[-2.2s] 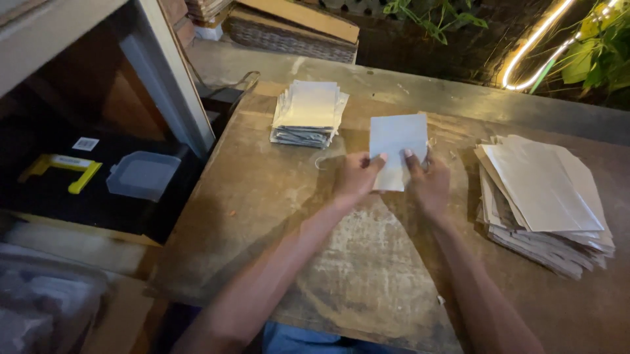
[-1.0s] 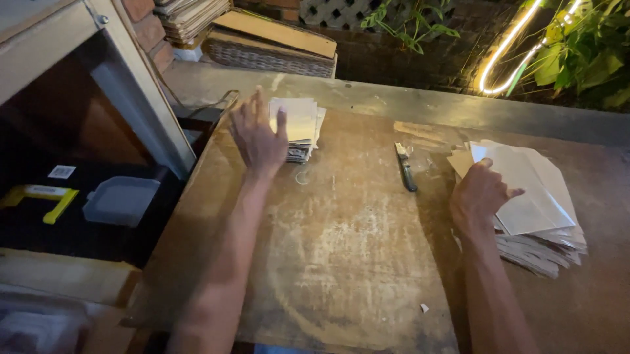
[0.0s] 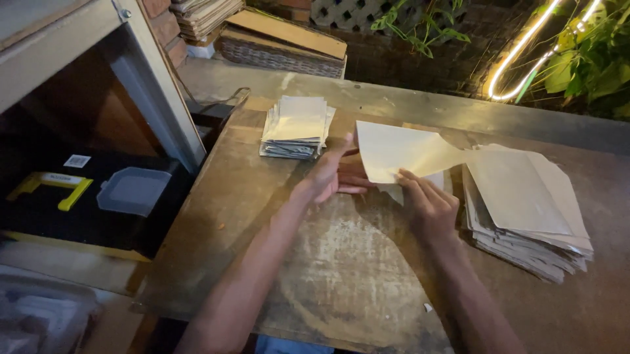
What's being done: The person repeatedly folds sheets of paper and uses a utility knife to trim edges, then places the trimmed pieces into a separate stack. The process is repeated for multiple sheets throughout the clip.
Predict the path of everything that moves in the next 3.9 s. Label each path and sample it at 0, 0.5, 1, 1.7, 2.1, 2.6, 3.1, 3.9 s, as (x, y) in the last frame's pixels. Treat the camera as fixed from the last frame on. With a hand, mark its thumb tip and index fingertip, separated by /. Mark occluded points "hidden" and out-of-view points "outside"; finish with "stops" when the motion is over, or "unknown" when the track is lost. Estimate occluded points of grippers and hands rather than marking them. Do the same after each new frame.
glossy silver paper sheet: (406, 154) (406, 146) (403, 138) (394, 172) (398, 175) (406, 184) (408, 193) (450, 155)
glossy silver paper sheet: (518, 190) (518, 190) (518, 190) (518, 190) (522, 186) (441, 142) (375, 168) (374, 203)
left hand: (345, 134)/(368, 151) (360, 143)/(364, 158) (350, 144)/(357, 158) (349, 154)/(353, 169) (354, 157)/(360, 167) (372, 176)/(366, 173) (348, 160)/(351, 164) (347, 176)/(347, 177)
right hand: (406, 181)/(401, 176) (396, 183)/(391, 174) (416, 172)/(416, 154) (459, 171)/(466, 164) (487, 186)/(489, 184) (444, 171)/(440, 150) (409, 176)/(407, 159) (493, 170)/(503, 161)

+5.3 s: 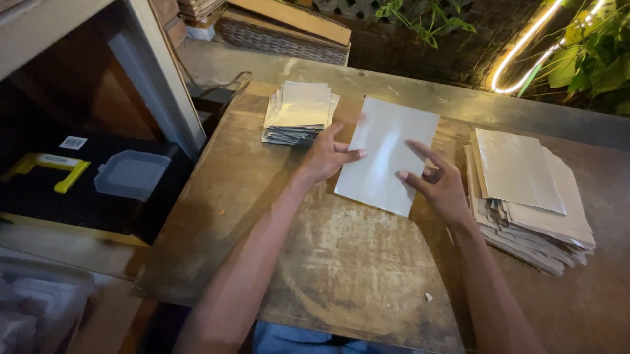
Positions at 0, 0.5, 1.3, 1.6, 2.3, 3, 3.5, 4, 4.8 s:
glossy silver paper sheet: (387, 155) (378, 170) (387, 169) (383, 194) (402, 177) stops
left hand: (364, 155)/(363, 121) (361, 157)/(361, 138) (366, 147)/(370, 131) (394, 170)/(385, 165) (394, 155)/(381, 152) (387, 159)/(379, 154) (376, 149)/(374, 150) (377, 141)/(374, 149) (378, 138)/(376, 143)
right hand: (402, 176)/(411, 140) (416, 171)/(417, 154) (414, 160)/(427, 144) (407, 168)/(415, 148) (422, 158)/(413, 162) (428, 158)/(415, 164) (424, 160)/(412, 162) (426, 158)/(413, 168) (429, 158)/(415, 172)

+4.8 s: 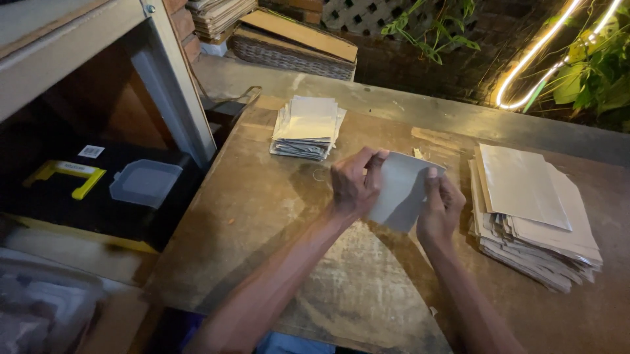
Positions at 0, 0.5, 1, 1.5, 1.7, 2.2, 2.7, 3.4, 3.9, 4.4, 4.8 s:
glossy silver paper sheet: (404, 191) (404, 198) (411, 193) (419, 189) (421, 188) (428, 186) (437, 185) (444, 180) (429, 160) (380, 187) (372, 213)
black utility knife: (418, 154) (418, 154) (418, 154) (418, 154) (418, 154) (418, 154) (418, 154) (418, 154) (418, 154) (418, 154) (417, 168)
left hand: (383, 151)/(381, 156) (390, 153)/(386, 160) (386, 161)/(380, 170) (395, 166)/(393, 172) (398, 167)/(395, 170) (403, 176)/(401, 181) (410, 183)/(397, 192) (415, 190)/(404, 198) (389, 165)/(387, 163) (365, 154)/(367, 146) (374, 177)/(375, 155)
right hand: (433, 171)/(419, 185) (441, 171)/(425, 179) (447, 170)/(427, 181) (462, 168)/(443, 178) (466, 166)/(448, 180) (476, 164)/(457, 176) (488, 162)/(467, 173) (496, 160)/(474, 173) (479, 159)/(466, 168) (421, 202)/(420, 214) (414, 178)/(427, 171)

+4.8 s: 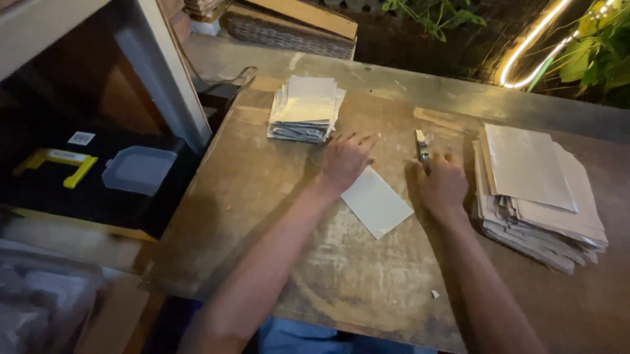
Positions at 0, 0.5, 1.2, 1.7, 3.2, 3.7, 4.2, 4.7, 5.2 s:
glossy silver paper sheet: (374, 201) (368, 167) stops
black utility knife: (423, 152) (433, 160) (416, 185) (406, 181) (404, 174) (397, 171) (395, 171) (386, 155) (391, 162)
left hand: (376, 163)/(377, 140) (389, 213)/(372, 155) (384, 180)/(367, 148) (381, 191)/(355, 135) (382, 191)/(355, 137) (382, 191)/(355, 135) (383, 189)/(356, 134) (383, 192)/(355, 136) (380, 201)/(361, 140)
right hand: (417, 163)/(431, 156) (432, 170)/(439, 160) (420, 196)/(424, 189) (402, 192)/(412, 185) (403, 182)/(410, 181) (402, 178)/(404, 171) (403, 173)/(399, 162) (398, 163)/(401, 159) (404, 171)/(405, 168)

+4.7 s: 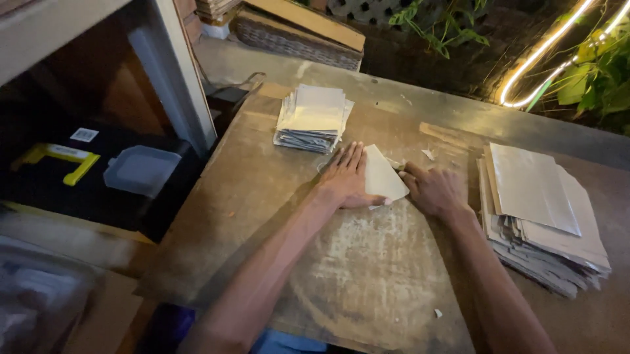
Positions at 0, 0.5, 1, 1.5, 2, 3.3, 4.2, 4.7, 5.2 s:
glossy silver paper sheet: (378, 177) (378, 177) (378, 177) (378, 177) (378, 177) (378, 177) (378, 177) (377, 179) (399, 170)
black utility knife: (402, 168) (407, 176) (411, 176) (430, 207) (424, 204) (398, 166) (415, 158) (420, 162) (420, 162)
right hand: (403, 174)/(406, 170) (409, 182)/(410, 178) (410, 183)/(411, 180) (433, 211)/(430, 205) (434, 209)/(429, 204) (396, 167)/(399, 165) (408, 161)/(417, 148) (383, 175)/(387, 153) (431, 160)/(445, 145)

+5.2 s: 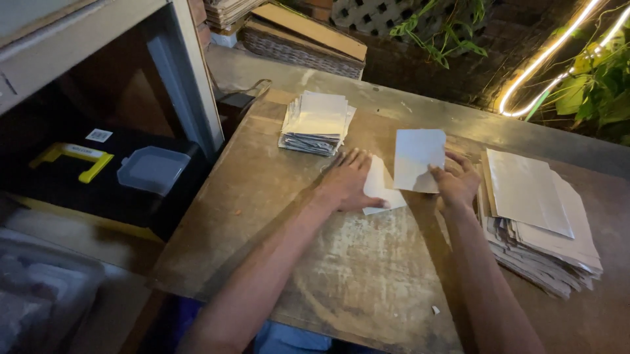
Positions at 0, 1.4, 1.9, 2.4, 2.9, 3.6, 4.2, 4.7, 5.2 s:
glossy silver paper sheet: (528, 192) (528, 192) (528, 192) (528, 192) (528, 192) (528, 192) (516, 185) (391, 148) (377, 163)
glossy silver paper sheet: (399, 175) (392, 170) (383, 163) (395, 152) (321, 110) stops
left hand: (382, 198)/(368, 154) (370, 153)/(369, 147) (369, 159)/(365, 157) (371, 159)/(370, 159) (299, 112)/(298, 122) (358, 136)/(351, 116) (379, 153)/(378, 134) (373, 149)/(383, 157) (368, 152)/(369, 149)
right hand: (430, 167)/(444, 153) (422, 160)/(427, 157) (397, 170)/(389, 173) (407, 163)/(399, 161) (401, 172)/(400, 169) (454, 170)/(461, 160) (478, 187)/(491, 186) (383, 183)/(388, 166) (399, 171)/(399, 161)

